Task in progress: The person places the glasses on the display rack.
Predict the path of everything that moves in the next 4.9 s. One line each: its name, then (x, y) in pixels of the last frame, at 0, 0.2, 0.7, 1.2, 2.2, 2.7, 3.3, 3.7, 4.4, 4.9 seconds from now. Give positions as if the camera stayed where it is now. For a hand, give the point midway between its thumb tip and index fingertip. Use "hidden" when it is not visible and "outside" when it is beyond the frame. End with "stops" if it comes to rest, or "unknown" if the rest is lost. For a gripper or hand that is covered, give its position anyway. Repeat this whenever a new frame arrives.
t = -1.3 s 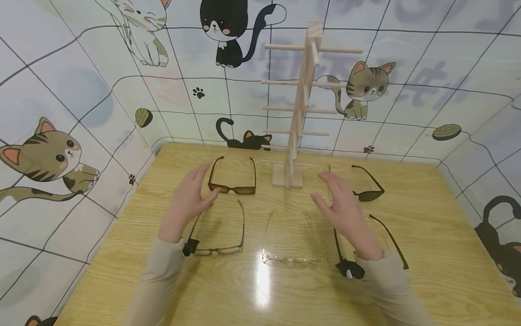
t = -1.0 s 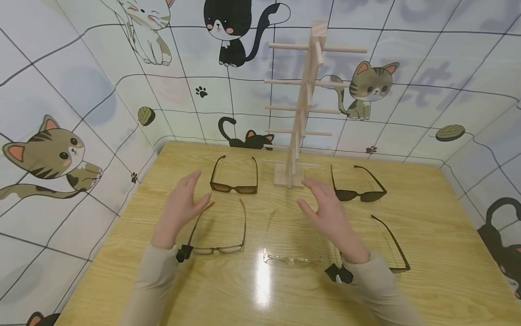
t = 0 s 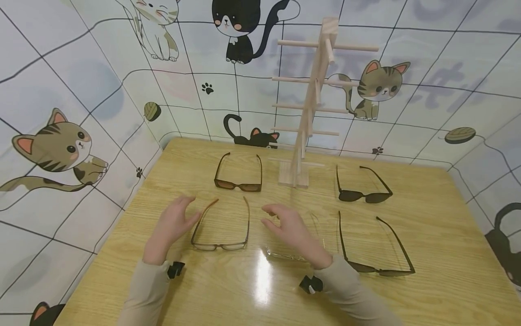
gray-framed eyeglasses with orange temple tips: (219, 245) (219, 245) (219, 245) (218, 246) (219, 242) (231, 234) (254, 227) (270, 225) (290, 216) (294, 201)
left hand: (200, 206) (200, 211) (201, 229) (200, 233) (201, 229) (212, 218) (234, 213) (249, 209) (268, 202) (273, 187)
right hand: (265, 214) (260, 221) (251, 231) (250, 241) (251, 234) (263, 227) (287, 220) (303, 218) (320, 211) (323, 196)

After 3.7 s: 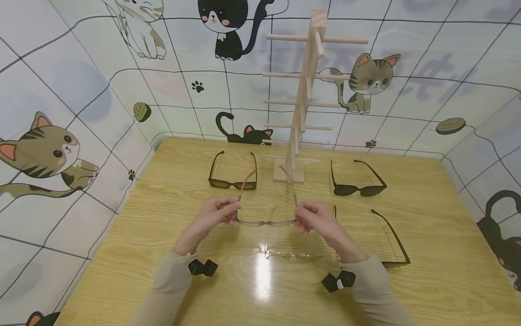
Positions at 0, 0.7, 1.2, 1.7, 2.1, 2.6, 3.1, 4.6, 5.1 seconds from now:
gray-framed eyeglasses with orange temple tips: (265, 223) (285, 213) (289, 198) (292, 182) (291, 177) stops
left hand: (244, 208) (262, 200) (268, 185) (270, 171) (270, 166) (270, 168) (270, 169) (231, 168) (216, 170)
right hand: (298, 215) (315, 207) (318, 192) (319, 178) (317, 173) (316, 174) (317, 175) (295, 188) (277, 190)

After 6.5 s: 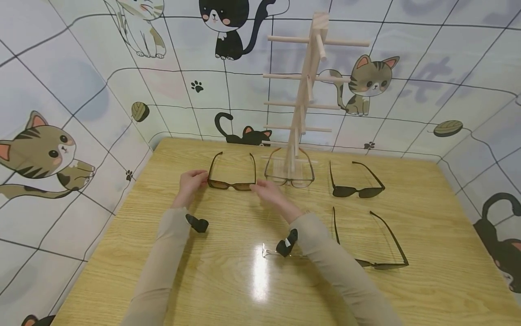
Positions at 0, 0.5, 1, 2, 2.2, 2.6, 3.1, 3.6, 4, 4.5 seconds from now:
brown sunglasses with amber lenses: (231, 186) (230, 184) (225, 189) (216, 187) (216, 186) (222, 187) (233, 189) (249, 192) (265, 192) (280, 189)
left hand: (209, 172) (209, 172) (206, 175) (194, 174) (193, 173) (196, 174) (207, 172) (223, 174) (238, 172) (253, 168)
right hand: (257, 183) (255, 181) (252, 185) (247, 180) (248, 180) (256, 178) (269, 180) (287, 185) (303, 187) (318, 185)

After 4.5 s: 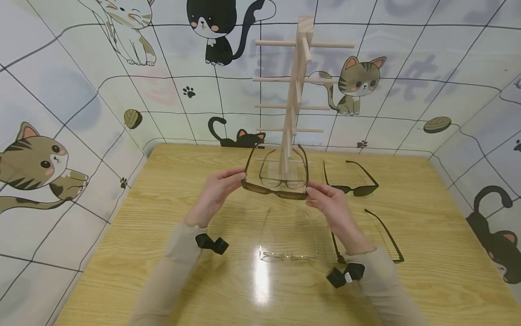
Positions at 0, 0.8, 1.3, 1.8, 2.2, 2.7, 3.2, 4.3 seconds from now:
brown sunglasses with amber lenses: (274, 192) (286, 171) stops
left hand: (247, 172) (259, 158) (259, 156) (261, 157) (260, 158) (257, 163) (255, 173) (255, 215)
right hand: (311, 187) (319, 165) (318, 160) (316, 160) (319, 162) (321, 168) (318, 188) (319, 231)

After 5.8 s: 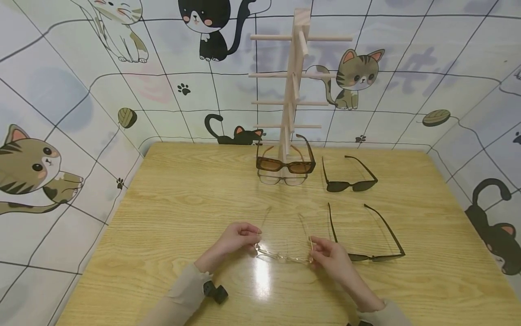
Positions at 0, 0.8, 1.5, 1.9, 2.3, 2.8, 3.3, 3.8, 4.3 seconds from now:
thin gold eyeglasses with clear lenses: (284, 258) (288, 245) (290, 224) (290, 204) (289, 184) (286, 161) (286, 150) stops
left hand: (263, 237) (263, 227) (264, 206) (263, 189) (261, 169) (260, 147) (261, 136) stops
right hand: (314, 245) (320, 236) (327, 209) (327, 189) (324, 168) (318, 147) (317, 138) stops

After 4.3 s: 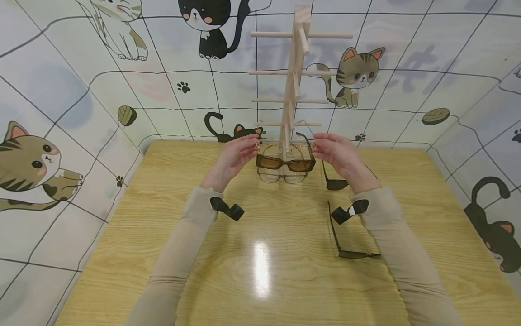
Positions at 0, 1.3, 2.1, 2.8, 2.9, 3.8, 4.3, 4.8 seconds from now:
left hand: (261, 138) (267, 167) (294, 196) (316, 218) (319, 222) (342, 240) (344, 239) (344, 235)
right hand: (317, 138) (335, 163) (361, 189) (389, 211) (394, 214) (407, 238) (404, 244) (410, 241)

